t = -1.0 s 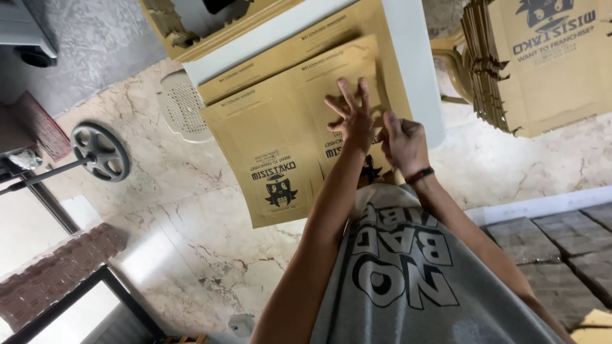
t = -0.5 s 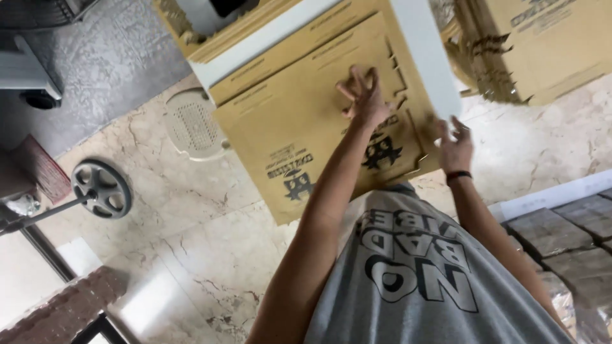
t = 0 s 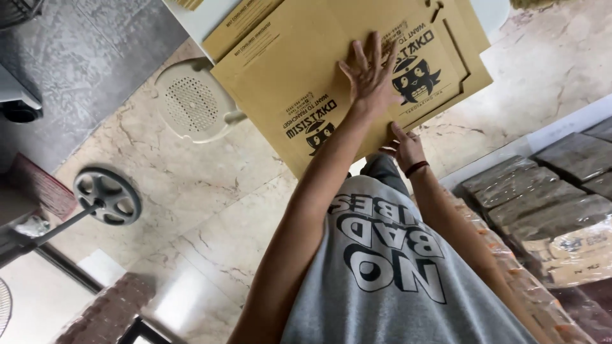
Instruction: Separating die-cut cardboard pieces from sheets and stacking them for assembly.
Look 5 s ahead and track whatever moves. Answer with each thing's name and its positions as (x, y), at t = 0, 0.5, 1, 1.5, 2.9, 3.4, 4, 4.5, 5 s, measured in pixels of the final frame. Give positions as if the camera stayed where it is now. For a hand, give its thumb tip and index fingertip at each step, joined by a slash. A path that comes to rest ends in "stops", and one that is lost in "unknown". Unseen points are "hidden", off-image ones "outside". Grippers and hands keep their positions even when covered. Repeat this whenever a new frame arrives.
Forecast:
printed die-cut cardboard sheet: (342, 69) (355, 62) (353, 66) (352, 73) (348, 81) (345, 60) (342, 60) (329, 61) (317, 65)
left hand: (404, 100)/(395, 39) (399, 82)/(387, 30) (362, 148)/(354, 102) (359, 147)/(351, 104) (332, 145)/(304, 107) (295, 152)/(307, 156) (271, 146)/(302, 148) (271, 134)/(287, 139) (266, 128)/(281, 133)
right hand: (391, 123)/(387, 126) (400, 122)/(391, 124) (366, 147)/(376, 146) (366, 149)/(374, 148) (325, 174)/(333, 189) (311, 160)/(330, 162) (288, 134)/(313, 137) (271, 127)/(296, 136) (261, 128)/(282, 138)

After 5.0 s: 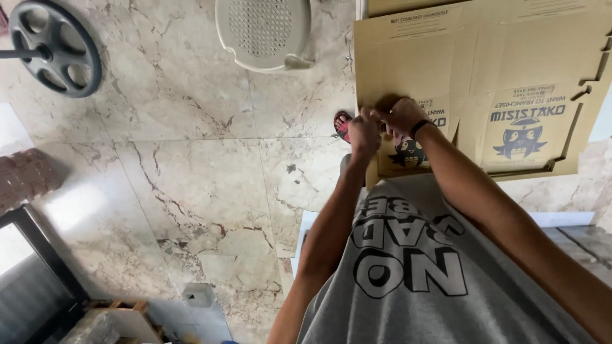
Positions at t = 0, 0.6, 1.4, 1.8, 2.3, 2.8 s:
printed die-cut cardboard sheet: (475, 89) (473, 98) (484, 100) (492, 97) (484, 90) (485, 92)
left hand: (368, 110)/(381, 124) (385, 97)/(398, 119) (400, 168)/(406, 161) (416, 116)/(397, 92) (454, 98)/(440, 43) (453, 103)/(443, 45)
right hand: (366, 108)/(382, 130) (383, 115)/(384, 120) (473, 129)/(473, 147) (476, 130)/(471, 143) (484, 114)/(460, 135) (482, 109)/(467, 125)

